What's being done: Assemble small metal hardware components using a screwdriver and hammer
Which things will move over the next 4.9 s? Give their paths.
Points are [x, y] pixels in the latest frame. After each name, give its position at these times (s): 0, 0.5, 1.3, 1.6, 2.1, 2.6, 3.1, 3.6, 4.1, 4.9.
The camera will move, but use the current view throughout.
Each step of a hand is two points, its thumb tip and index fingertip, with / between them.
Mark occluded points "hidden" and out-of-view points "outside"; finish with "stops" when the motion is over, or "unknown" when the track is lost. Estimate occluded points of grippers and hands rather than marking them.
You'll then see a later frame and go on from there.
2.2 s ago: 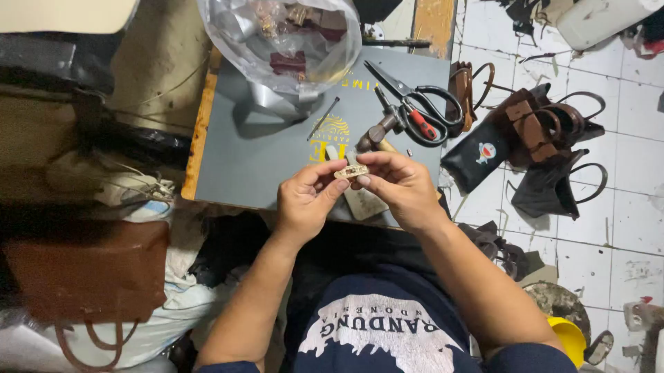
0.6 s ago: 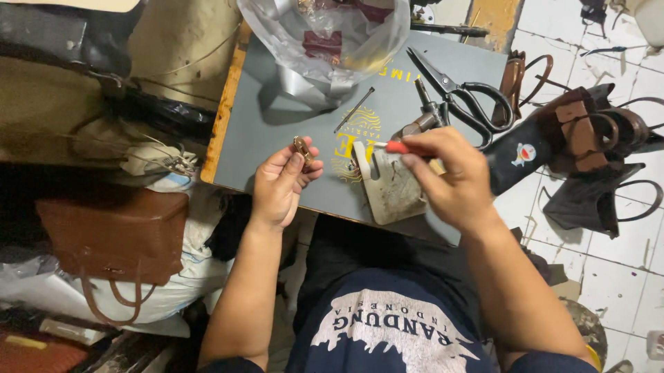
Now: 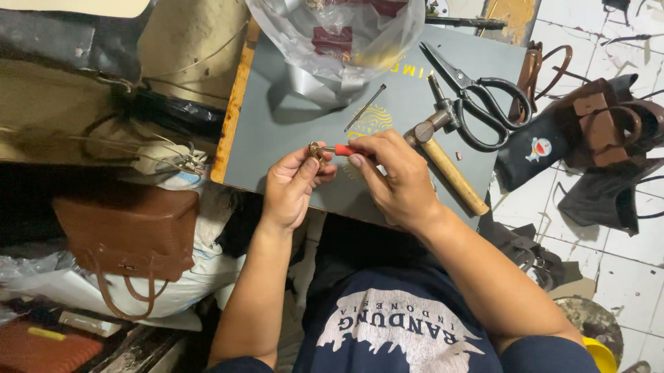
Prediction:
small gold metal clasp: [316, 153] [324, 152] [328, 152] [330, 150] [332, 151] [332, 152] [334, 151] [320, 158] [324, 156] [325, 161]
red-handled screwdriver: [345, 150] [350, 152] [360, 153] [360, 151] [362, 149] [360, 151] [359, 150] [348, 144] [407, 98] [404, 99]
left hand: [315, 160]/[321, 144] [322, 162]/[322, 141] [326, 162]/[325, 142] [329, 160]/[328, 141] [329, 161]/[330, 143] [328, 160]/[332, 144] [329, 157]/[333, 141] [326, 166]/[314, 145] [325, 165]/[322, 151] [326, 165]/[324, 157]
right hand: [352, 155]/[348, 145] [352, 159]/[352, 148] [352, 157]/[357, 130] [353, 157]/[356, 134] [354, 155]/[360, 127] [351, 156]/[354, 140] [355, 158]/[353, 139] [349, 150]/[345, 141] [417, 107]/[416, 105] [447, 186]/[462, 172]

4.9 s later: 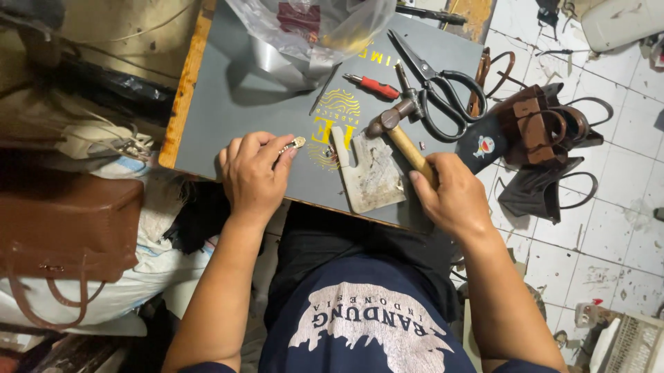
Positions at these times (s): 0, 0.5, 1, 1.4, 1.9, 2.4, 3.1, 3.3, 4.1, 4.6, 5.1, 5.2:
red-handled screwdriver: [373, 86] [373, 86] [373, 86] [373, 86] [373, 86] [373, 86] [373, 86] [373, 86] [373, 86] [373, 86] [328, 122] [308, 128]
wooden-handled hammer: [405, 145] [355, 161] [327, 154] [326, 155] [327, 153] [328, 154] [327, 153] [330, 150] [422, 114] [416, 84] stops
right hand: [412, 175]/[426, 161] [360, 185]/[366, 157] [344, 175]/[340, 155] [345, 178]/[339, 158] [345, 175]/[340, 155] [345, 176]/[340, 156] [342, 176]/[338, 155] [345, 175]/[345, 150] [417, 145]/[429, 133] [399, 112]/[410, 78] [337, 125]/[325, 109] [311, 129]/[301, 119]

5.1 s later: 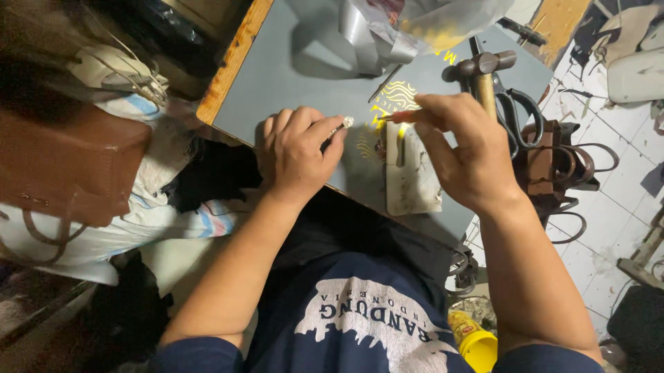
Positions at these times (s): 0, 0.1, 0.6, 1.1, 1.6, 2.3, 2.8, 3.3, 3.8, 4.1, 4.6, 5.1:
small gold metal clasp: [341, 125] [342, 126] [341, 124] [337, 126] [335, 123] [332, 119] [332, 120] [330, 120] [328, 120] [329, 121] [332, 120] [334, 124]
red-handled screwdriver: [407, 117] [386, 119] [361, 119] hidden hidden hidden hidden hidden hidden hidden [347, 116] hidden
left hand: [342, 130]/[341, 122] [344, 128]/[341, 122] [345, 130]/[342, 124] [345, 128]/[335, 127] [339, 125]/[330, 128] [333, 121]/[325, 132] [332, 120]/[324, 132] [330, 120]/[325, 128] [327, 120]/[323, 130] [329, 120]/[322, 132] [335, 124]/[329, 130] [338, 125]/[334, 126]
right hand: [415, 123]/[412, 103] [390, 121]/[385, 108] [367, 121]/[369, 112] [351, 118]/[367, 114] [357, 114]/[387, 114] [347, 112]/[370, 116] [344, 114]/[344, 98] [347, 116]/[349, 119] [348, 118]/[355, 118] [347, 118]/[346, 98] [348, 117]/[344, 104] [358, 119]/[354, 119]

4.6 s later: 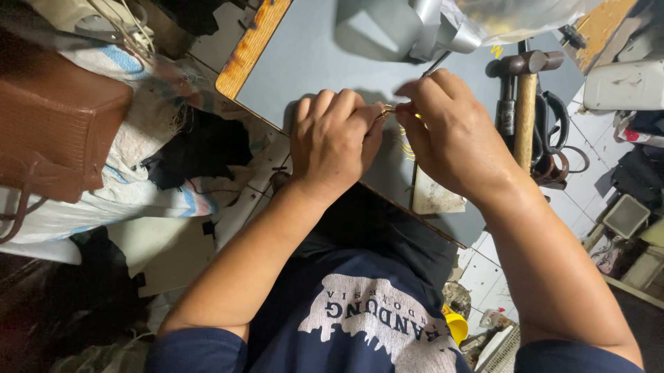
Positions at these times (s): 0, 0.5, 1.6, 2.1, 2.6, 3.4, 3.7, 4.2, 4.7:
small gold metal clasp: [384, 111] [385, 116] [387, 123] [385, 126] [387, 121] [390, 122] [393, 122] [391, 120] [384, 121]
red-handled screwdriver: [405, 109] hidden hidden hidden [486, 129] [477, 150] [483, 146] [421, 127] [404, 126]
left hand: [390, 116]/[375, 120] [392, 118]/[381, 117] [402, 127]/[386, 117] [402, 129]/[389, 118] [393, 129]/[389, 114] [389, 134]/[386, 122] [385, 140]/[393, 103] [381, 135]/[387, 103] [378, 133]/[384, 100]
right hand: [403, 110]/[400, 94] [412, 112]/[409, 113] [411, 109]/[435, 110] [407, 114]/[420, 109] [483, 130]/[489, 118] [469, 160]/[483, 153] [476, 152]/[487, 148] [424, 121]/[426, 116] [404, 121]/[408, 115]

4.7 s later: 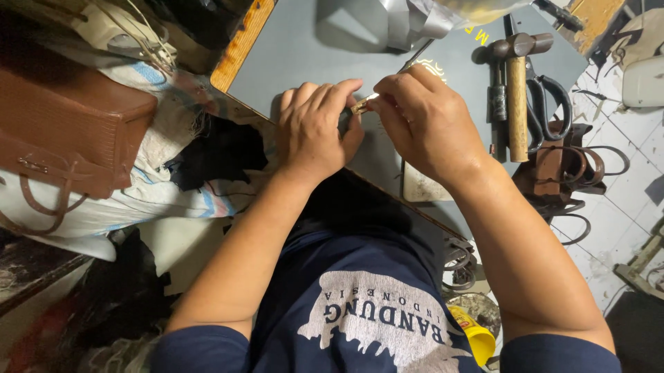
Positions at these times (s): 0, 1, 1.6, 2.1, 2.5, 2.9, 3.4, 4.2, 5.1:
right hand: [374, 99]/[378, 94] [349, 94]/[372, 80] [347, 97]/[366, 86] [351, 102]/[369, 89] [358, 102]/[368, 91] [366, 108]/[367, 94] [351, 93]/[363, 78] [355, 101]/[361, 82] [364, 104]/[363, 87]

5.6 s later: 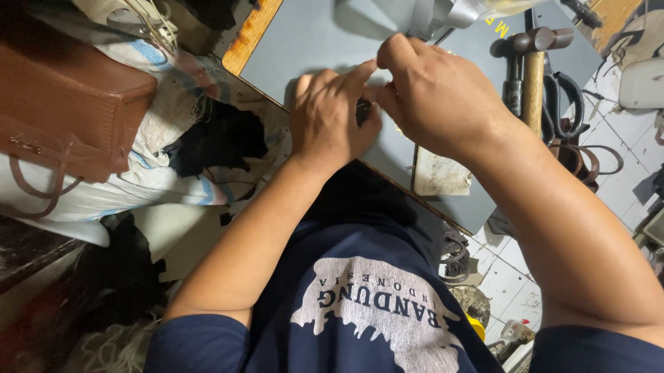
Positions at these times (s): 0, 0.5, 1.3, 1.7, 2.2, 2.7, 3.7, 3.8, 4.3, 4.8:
small gold metal clasp: [377, 95] [375, 97] [376, 97] [381, 93] [390, 93] [390, 96] [397, 91] [396, 91] [391, 92] [388, 89]
wooden-handled hammer: [533, 88] [533, 88] [533, 88] [533, 88] [533, 88] [533, 88] [533, 88] [536, 83] [552, 106] [444, 114]
left hand: [371, 108]/[375, 64] [372, 106]/[374, 68] [370, 109]/[377, 62] [368, 107]/[375, 64] [377, 109]/[393, 88] [380, 112]/[392, 89] [401, 108]/[399, 74] [396, 103]/[398, 86] [393, 100]/[393, 89] [392, 100]/[391, 88]
right hand: [368, 88]/[394, 67] [385, 89]/[382, 68] [390, 93]/[390, 73] unknown

